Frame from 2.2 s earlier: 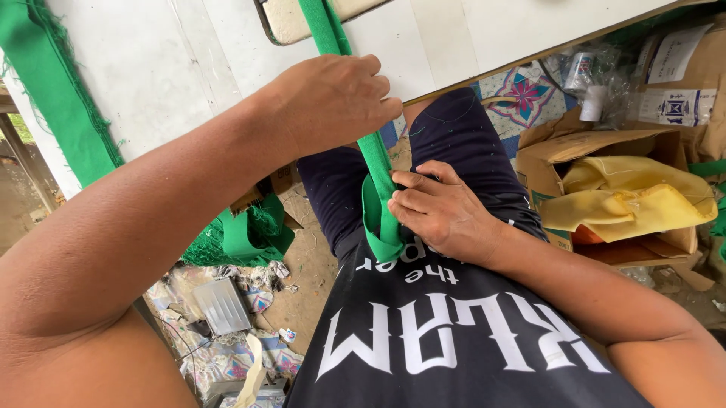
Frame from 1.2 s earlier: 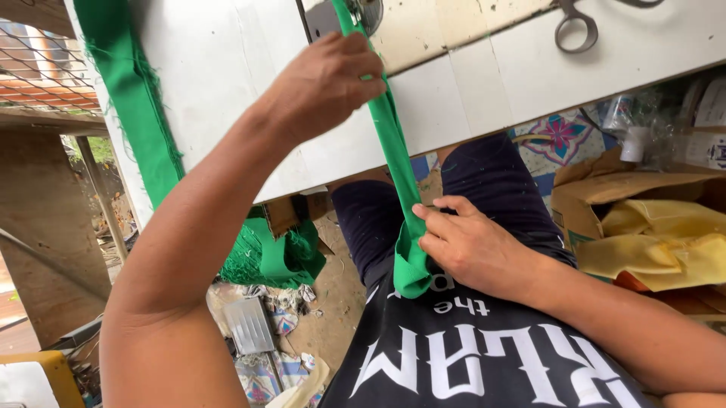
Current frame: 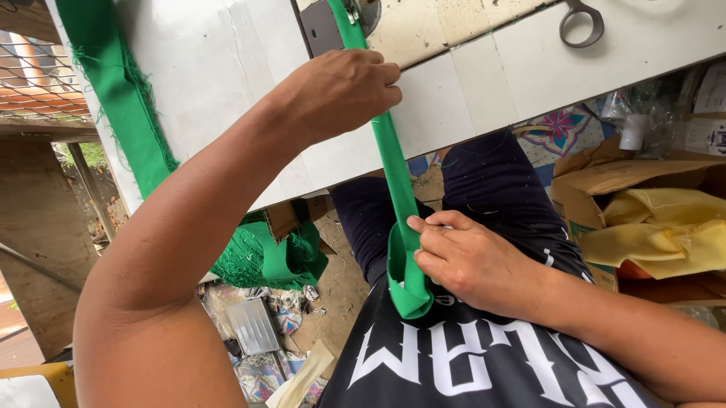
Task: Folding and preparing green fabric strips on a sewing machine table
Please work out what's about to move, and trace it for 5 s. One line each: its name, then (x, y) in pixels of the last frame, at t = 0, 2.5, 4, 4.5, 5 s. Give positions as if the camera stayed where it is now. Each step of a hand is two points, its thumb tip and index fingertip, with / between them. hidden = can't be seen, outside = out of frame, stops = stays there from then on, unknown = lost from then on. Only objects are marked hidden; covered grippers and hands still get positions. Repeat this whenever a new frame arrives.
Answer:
narrow folded green fabric strip: (392, 162) (380, 163) (368, 139) (372, 114) (355, 114)
left hand: (369, 93)/(371, 102) (390, 132)/(374, 105) unknown
right hand: (424, 245)/(438, 267) (392, 191)/(387, 190) (365, 100)/(365, 97) (376, 68)/(382, 77) (359, 139)/(370, 104)

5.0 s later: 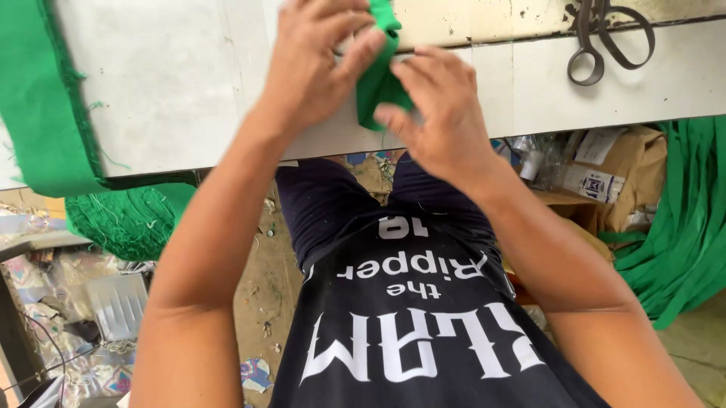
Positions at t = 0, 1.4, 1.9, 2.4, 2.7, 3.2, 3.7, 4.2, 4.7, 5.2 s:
narrow folded green fabric strip: (378, 74) (387, 84) (387, 83) (386, 85) (385, 83) (384, 68) (380, 82) (374, 98) (375, 87) (387, 65)
left hand: (390, 45)/(374, 28) (382, 154)/(367, 122) (388, 150)/(376, 153) (384, 157)/(378, 165) (381, 160)/(376, 169) (388, 170)/(382, 172) (381, 175)/(378, 175) (374, 182)/(373, 172) (368, 184)/(372, 177) (376, 132)/(384, 130)
right hand: (378, 104)/(395, 67) (419, 139)/(388, 155) (404, 154)/(400, 160) (404, 154)/(403, 161) (410, 155)/(407, 165) (398, 166)/(402, 169) (392, 171)/(390, 169) (402, 172)/(372, 175) (397, 167)/(380, 159) (395, 160)/(401, 170)

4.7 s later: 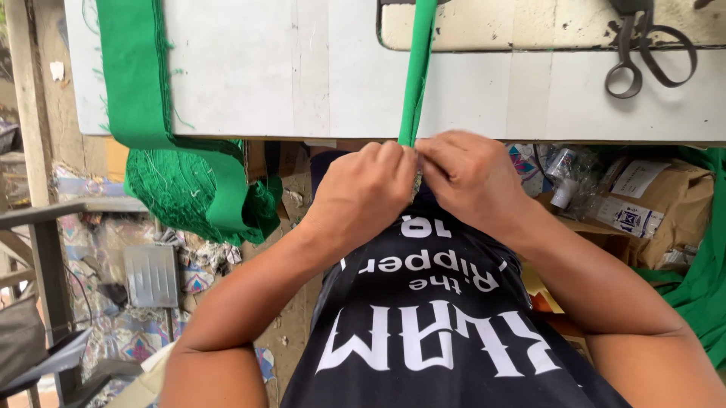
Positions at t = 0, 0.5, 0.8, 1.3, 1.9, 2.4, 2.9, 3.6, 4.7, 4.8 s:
narrow folded green fabric strip: (416, 77) (430, 61) (430, 73) (432, 80) (431, 90) (429, 62) (426, 65) (440, 66) stops
left hand: (398, 165)/(403, 159) (411, 120)/(419, 119) (436, 78)/(410, 81) (445, 72)/(417, 78) (440, 72)/(421, 79) (433, 72)/(430, 37) (428, 57)/(427, 14) (438, 71)/(429, 47) (428, 40)/(436, 39) (428, 60)/(435, 44)
right hand: (426, 152)/(412, 143) (425, 148)/(429, 158) (431, 144)/(431, 153) (436, 147)/(437, 155) (439, 151)/(432, 151) (427, 145)/(424, 147) (424, 143)/(420, 143) (451, 149)/(443, 153) (462, 145)/(454, 150) (458, 148)/(451, 154)

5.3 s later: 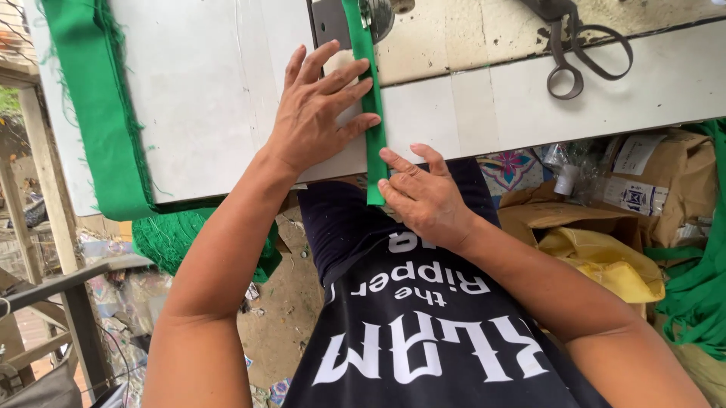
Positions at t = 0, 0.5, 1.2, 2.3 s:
narrow folded green fabric strip: (371, 104) (372, 109) (368, 92) (364, 64)
left hand: (380, 117)/(372, 82) (380, 109)/(368, 81) (373, 96)/(369, 79) (360, 60)/(365, 49)
right hand: (386, 181)/(382, 191) (381, 172)/(381, 179) (378, 139)/(373, 147) (369, 70)/(374, 82)

